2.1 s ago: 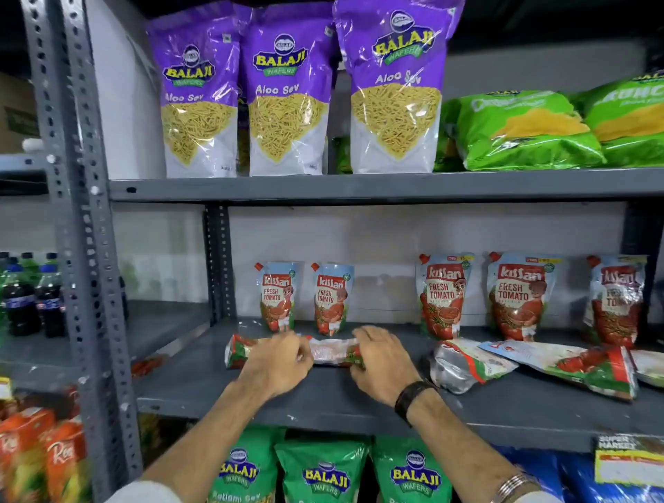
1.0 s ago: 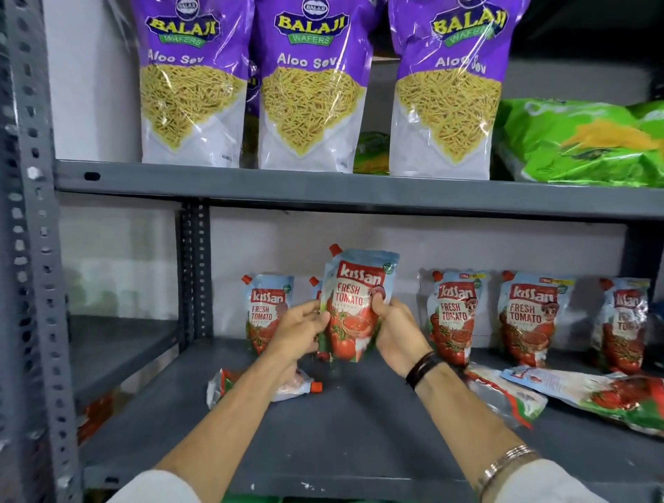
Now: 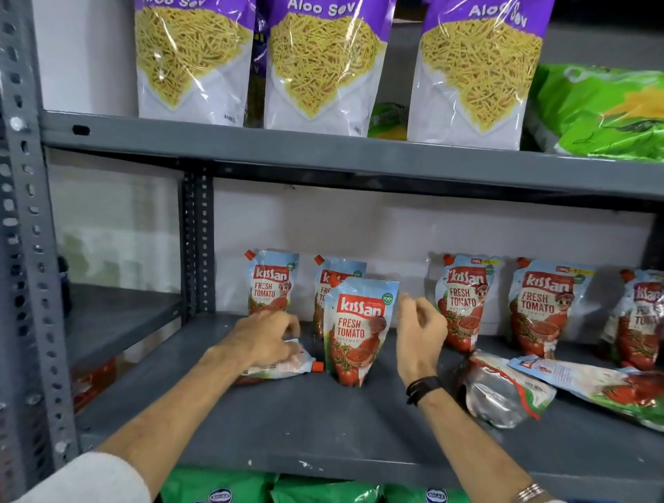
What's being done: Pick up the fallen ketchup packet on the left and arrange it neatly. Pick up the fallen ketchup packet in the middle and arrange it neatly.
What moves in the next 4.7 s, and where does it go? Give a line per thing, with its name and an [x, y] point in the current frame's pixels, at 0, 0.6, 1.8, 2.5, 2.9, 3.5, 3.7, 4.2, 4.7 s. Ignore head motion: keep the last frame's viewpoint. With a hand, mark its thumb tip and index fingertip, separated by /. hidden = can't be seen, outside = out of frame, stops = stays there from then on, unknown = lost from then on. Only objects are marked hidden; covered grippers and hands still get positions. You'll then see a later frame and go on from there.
small Kissan ketchup pouch: [276, 364] [276, 340] [251, 316] [247, 324] stops
large Kissan ketchup pouch: [504, 389] [504, 389] [504, 389] [504, 389] [504, 389] [504, 389] [504, 389] [504, 389] [525, 396]
left hand: [300, 356]/[295, 340] [259, 339]/[260, 329] [226, 308]/[241, 302] [217, 346]/[233, 336] [223, 351]/[234, 333] [229, 360]/[218, 369] [282, 370]/[270, 379] [413, 361]/[407, 365] [568, 388]/[535, 371]
right hand: [396, 299]/[393, 320] [282, 353]/[286, 377] [270, 319]/[262, 309] [274, 349]/[265, 335] [289, 359]/[274, 355] [291, 365]/[290, 365] [332, 360]/[345, 376] [412, 349]/[426, 368] [585, 379]/[580, 385]

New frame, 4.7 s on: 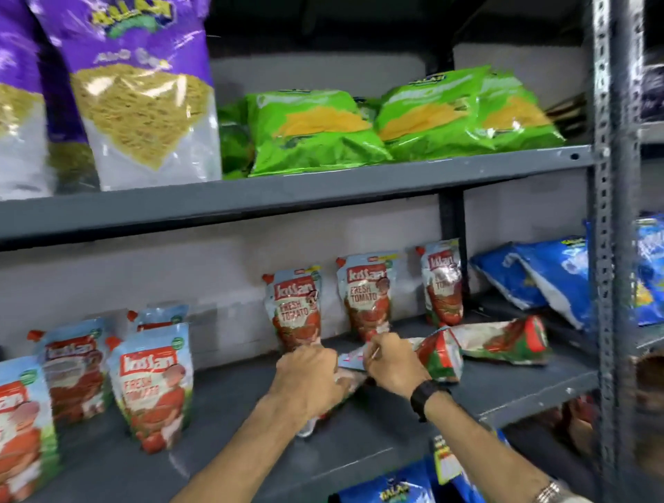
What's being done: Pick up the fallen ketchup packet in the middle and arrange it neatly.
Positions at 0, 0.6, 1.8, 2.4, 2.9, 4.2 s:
large Kissan ketchup pouch: [334, 392] [306, 387] [310, 338] stops
large Kissan ketchup pouch: [427, 356] [427, 356] [427, 356] [427, 356] [406, 361] [397, 312]
left hand: [350, 375]/[331, 367] [315, 355]/[312, 356] [278, 329]/[291, 325] [271, 309]/[288, 314] [308, 353]/[302, 382] [366, 307]/[377, 318]
right hand: [371, 359]/[366, 367] [378, 388]/[373, 400] [320, 315]/[320, 317] [329, 364]/[322, 345] [383, 376]/[379, 359] [428, 306]/[422, 308]

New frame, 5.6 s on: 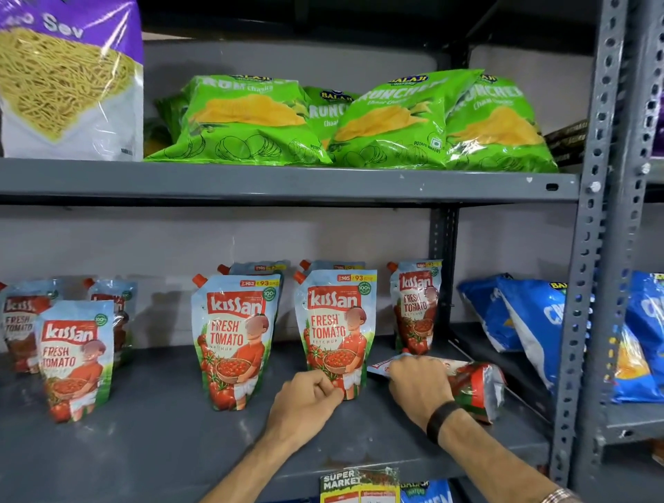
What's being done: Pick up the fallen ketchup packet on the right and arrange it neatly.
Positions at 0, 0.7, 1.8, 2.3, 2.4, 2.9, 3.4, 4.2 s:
large Kissan ketchup pouch: [336, 330] [336, 330] [336, 330] [336, 330] [336, 330] [336, 330] [336, 332] [350, 334]
large Kissan ketchup pouch: [456, 384] [457, 341] [438, 331] [437, 330] [439, 330] [447, 330] stops
left hand: [341, 390]/[331, 401] [412, 368]/[413, 368] [405, 327]/[415, 337] [431, 378]/[417, 358] [434, 377]/[419, 359] [426, 380]/[412, 360] [329, 385]/[293, 348] [350, 387]/[329, 356]
right hand: [401, 371]/[398, 371] [473, 303]/[465, 314] [471, 312]/[458, 309] [468, 372]/[457, 351] [469, 377]/[460, 353] [468, 364]/[479, 346] [345, 381]/[357, 353] [357, 383]/[362, 360]

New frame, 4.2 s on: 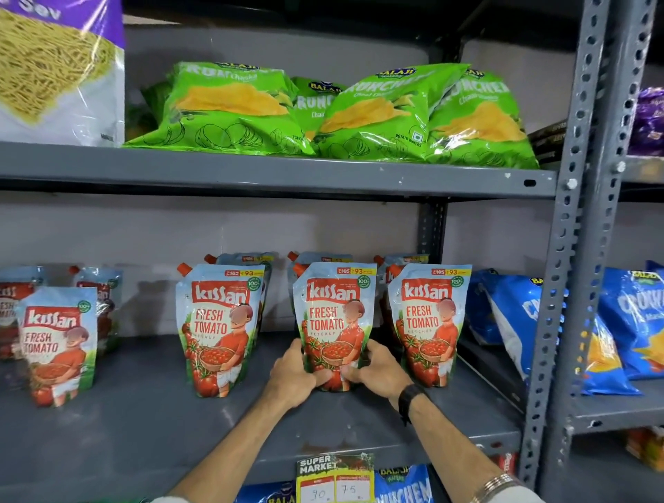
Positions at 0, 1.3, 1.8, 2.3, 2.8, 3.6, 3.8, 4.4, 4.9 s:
small Kissan ketchup pouch: [58, 344] [58, 344] [58, 344] [58, 344] [61, 341] [33, 342] stops
large Kissan ketchup pouch: [219, 329] [222, 328] [231, 328] stops
left hand: [332, 376]/[313, 346] [205, 385]/[201, 352] [214, 384]/[207, 354] [143, 386]/[137, 377] [34, 389]/[19, 347] [9, 384]/[3, 359] outside/[0, 362] outside outside
right hand: [339, 373]/[346, 350] [220, 375]/[239, 353] [231, 375]/[245, 351] [210, 344]/[223, 361] [51, 392]/[85, 364] [34, 381]/[55, 360] [19, 381]/[67, 360] outside outside

